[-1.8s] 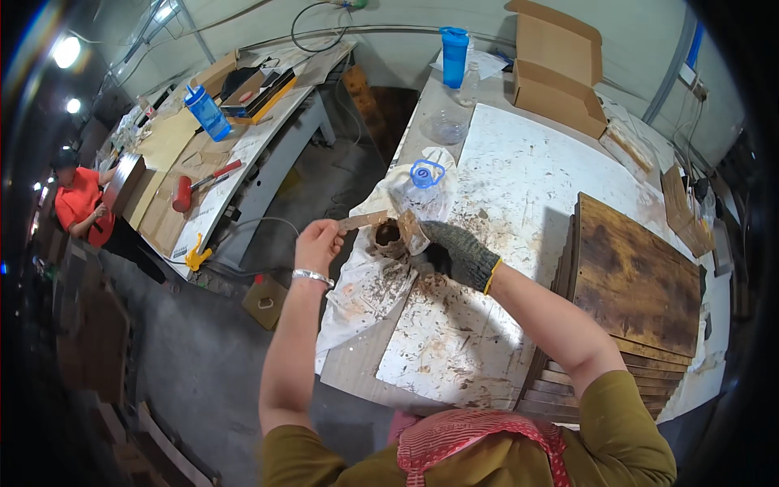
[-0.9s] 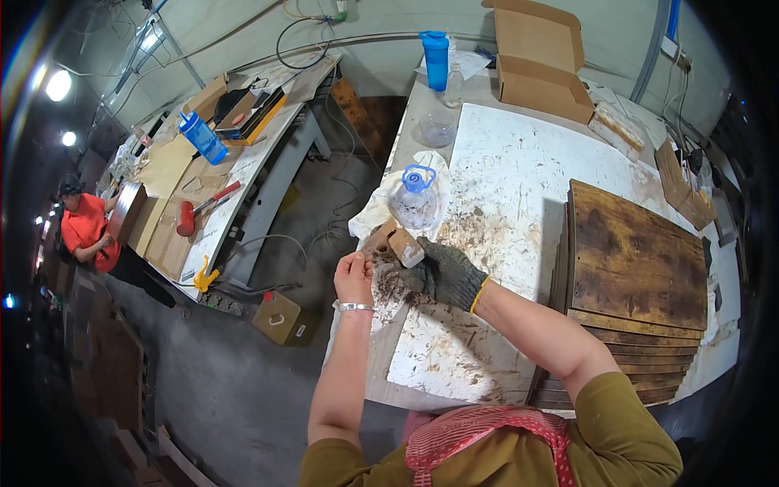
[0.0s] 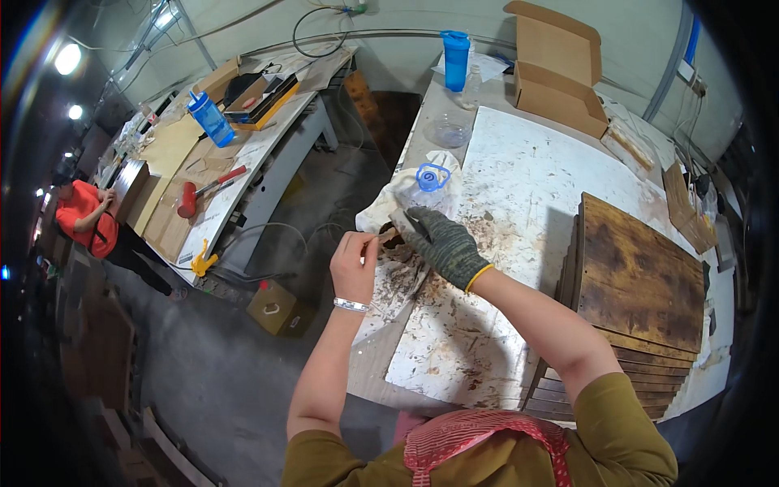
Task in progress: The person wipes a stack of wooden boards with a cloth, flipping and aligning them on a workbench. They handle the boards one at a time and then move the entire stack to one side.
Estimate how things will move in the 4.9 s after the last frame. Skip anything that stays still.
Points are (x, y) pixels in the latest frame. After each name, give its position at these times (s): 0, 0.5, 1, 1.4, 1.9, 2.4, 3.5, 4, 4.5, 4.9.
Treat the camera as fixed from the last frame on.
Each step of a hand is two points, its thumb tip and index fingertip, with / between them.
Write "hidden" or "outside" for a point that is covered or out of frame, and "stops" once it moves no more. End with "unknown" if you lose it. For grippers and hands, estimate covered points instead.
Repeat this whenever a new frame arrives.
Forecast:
small pale sanding block: (404, 224) (410, 212) (425, 232) (413, 239) (458, 293) (651, 429) (636, 425) (544, 420) (535, 410) (561, 413)
left hand: (375, 241)/(371, 240) (375, 237)/(373, 237) (372, 227)/(368, 226) (375, 228)/(370, 228) (351, 228)/(347, 211) (549, 252)/(556, 237) (570, 267)/(569, 254) (585, 277)/(582, 261) (585, 277)/(584, 264) (573, 272)/(576, 259)
right hand: (409, 229)/(413, 215) (423, 220)/(416, 227) (438, 221)/(423, 232) (427, 250)/(421, 231) (470, 308)/(456, 296) (652, 433)/(650, 429) (630, 431)/(642, 425) (537, 431)/(551, 421) (523, 425)/(541, 408) (552, 427)/(569, 411)

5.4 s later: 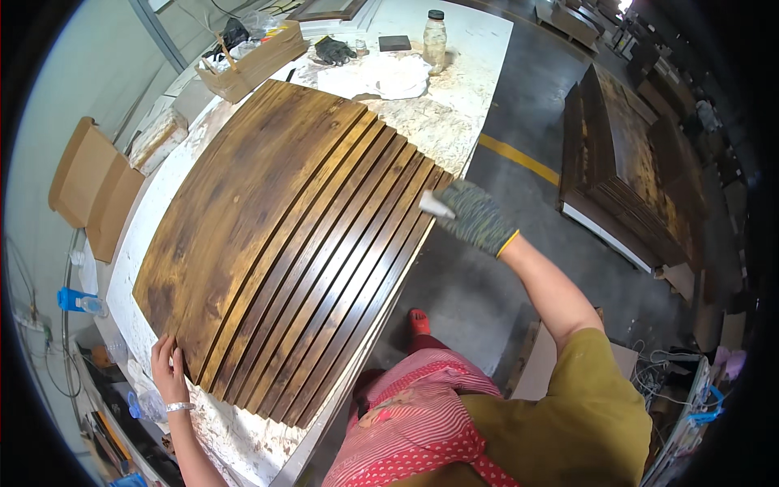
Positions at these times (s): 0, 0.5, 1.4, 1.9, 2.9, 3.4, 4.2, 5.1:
small pale sanding block: (436, 205) (426, 195) (355, 314) (281, 444) (357, 279) (446, 141) (381, 226) (258, 389)
left hand: (175, 351)/(170, 340) (173, 354)/(168, 344) (181, 345)/(174, 332) (184, 341)/(178, 329) (177, 348)/(171, 332) (176, 353)/(170, 339) (182, 347)/(175, 332) (186, 336)/(179, 319)
right hand: (442, 221)/(439, 192) (436, 200)/(433, 178) (364, 329)/(361, 301) (296, 447)/(284, 438) (373, 294)/(359, 268) (448, 150)/(448, 133) (390, 242)/(384, 212) (270, 404)/(266, 388)

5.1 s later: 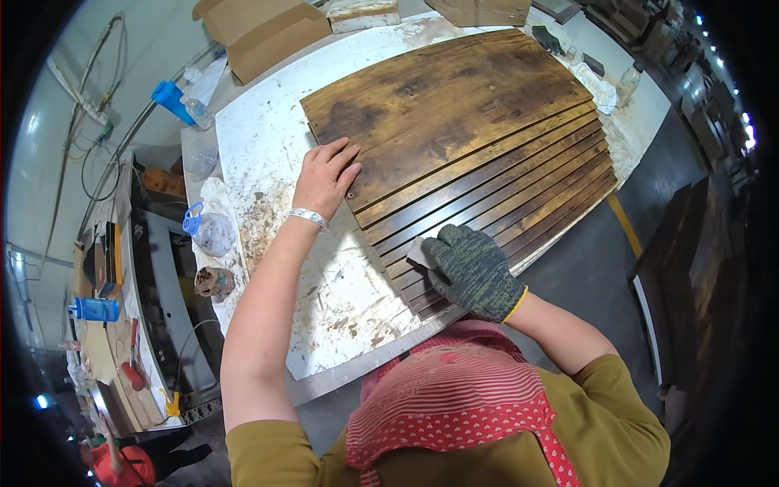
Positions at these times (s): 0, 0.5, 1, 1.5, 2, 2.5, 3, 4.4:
small pale sanding block: (421, 253) (515, 202) (614, 141) (609, 132) (584, 144) (423, 239) (403, 225) (601, 114)
left hand: (354, 167)/(353, 149) (339, 177)/(338, 158) (330, 184)/(326, 164) (331, 182)/(326, 163) (333, 181)/(330, 162) (351, 169)/(350, 152) (353, 168)/(352, 151) (328, 181)/(325, 167)
right hand: (425, 274)/(431, 256) (527, 222)/(521, 194) (612, 149)/(616, 137) (609, 138)/(613, 128) (585, 156)/(589, 138) (434, 256)/(433, 231) (419, 243)/(419, 220) (603, 121)/(607, 111)

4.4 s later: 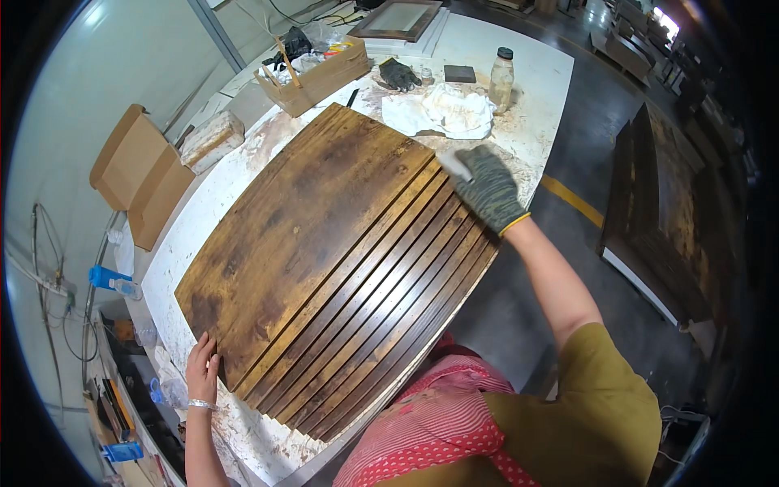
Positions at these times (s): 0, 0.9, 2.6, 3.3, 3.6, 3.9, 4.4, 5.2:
small pale sanding block: (453, 164) (286, 353) (351, 232) (459, 130) (362, 263) (422, 198) (409, 201) (380, 277)
left hand: (215, 359)/(211, 344) (216, 349)/(216, 336) (225, 346)/(215, 317) (219, 340)/(212, 318) (229, 330)/(220, 303) (228, 334)/(219, 306) (227, 336)/(219, 310) (227, 329)/(219, 303)
right hand: (456, 174)/(462, 155) (300, 369)/(295, 344) (362, 249)/(361, 229) (458, 139)/(462, 125) (377, 267)/(375, 257) (431, 205)/(432, 195) (410, 207)/(420, 203) (393, 286)/(383, 261)

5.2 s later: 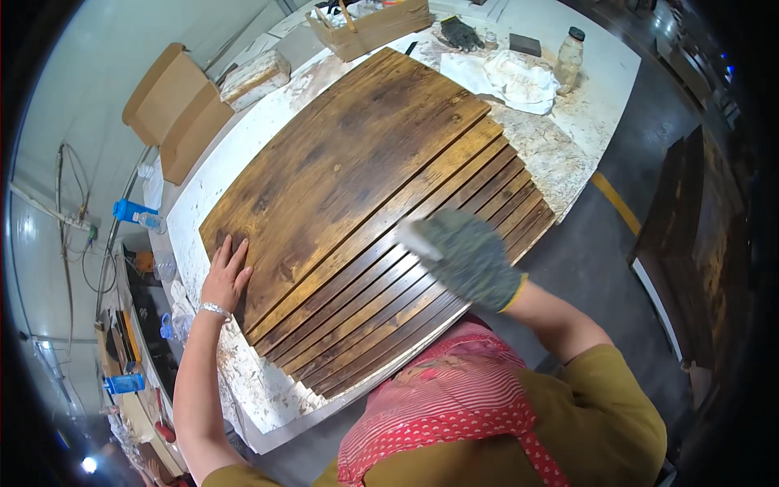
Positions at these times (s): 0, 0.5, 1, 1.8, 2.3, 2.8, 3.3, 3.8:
small pale sanding block: (416, 240) (415, 206) (435, 225) (293, 328) (246, 370) hidden hidden hidden
left hand: (247, 272)/(242, 245) (246, 273)/(242, 245) (248, 272)/(243, 245) (259, 266)/(251, 240) (248, 273)/(252, 254) (249, 287)/(257, 269) (246, 270)/(248, 249) (253, 273)/(244, 242)
right hand: (428, 251)/(422, 223) (431, 219)/(431, 195) (456, 228)/(448, 210) (314, 334)/(304, 317) (257, 379)/(255, 365) (217, 379)/(215, 368) (282, 402)/(274, 381) (523, 87)/(547, 72)

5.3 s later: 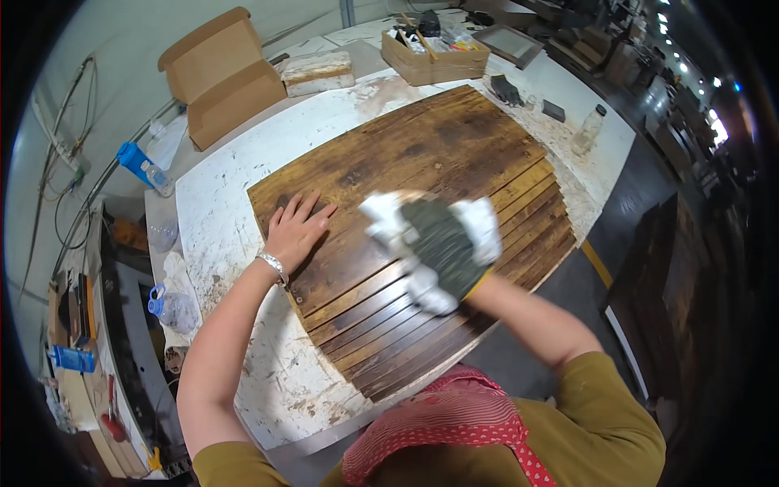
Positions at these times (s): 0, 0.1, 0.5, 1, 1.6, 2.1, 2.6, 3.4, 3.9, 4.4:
white wiping cloth: (426, 243) (392, 271) (417, 223) (335, 307) (523, 185) (526, 180) (573, 188) (463, 254) (355, 359) (357, 337)
left hand: (326, 225)/(330, 207) (326, 215)/(330, 199) (328, 207)/(337, 198) (328, 205)/(335, 196) (319, 241)/(318, 211) (310, 246)/(310, 217) (303, 248)/(305, 217) unknown
right hand: (417, 233)/(401, 216) (368, 274)/(358, 248) (433, 186)/(437, 178) (315, 338)/(302, 330) (523, 188)/(524, 173) (526, 171)/(516, 165) (572, 194)/(566, 180) (481, 245)/(474, 243) (357, 357)/(344, 334) (371, 368)/(354, 351)

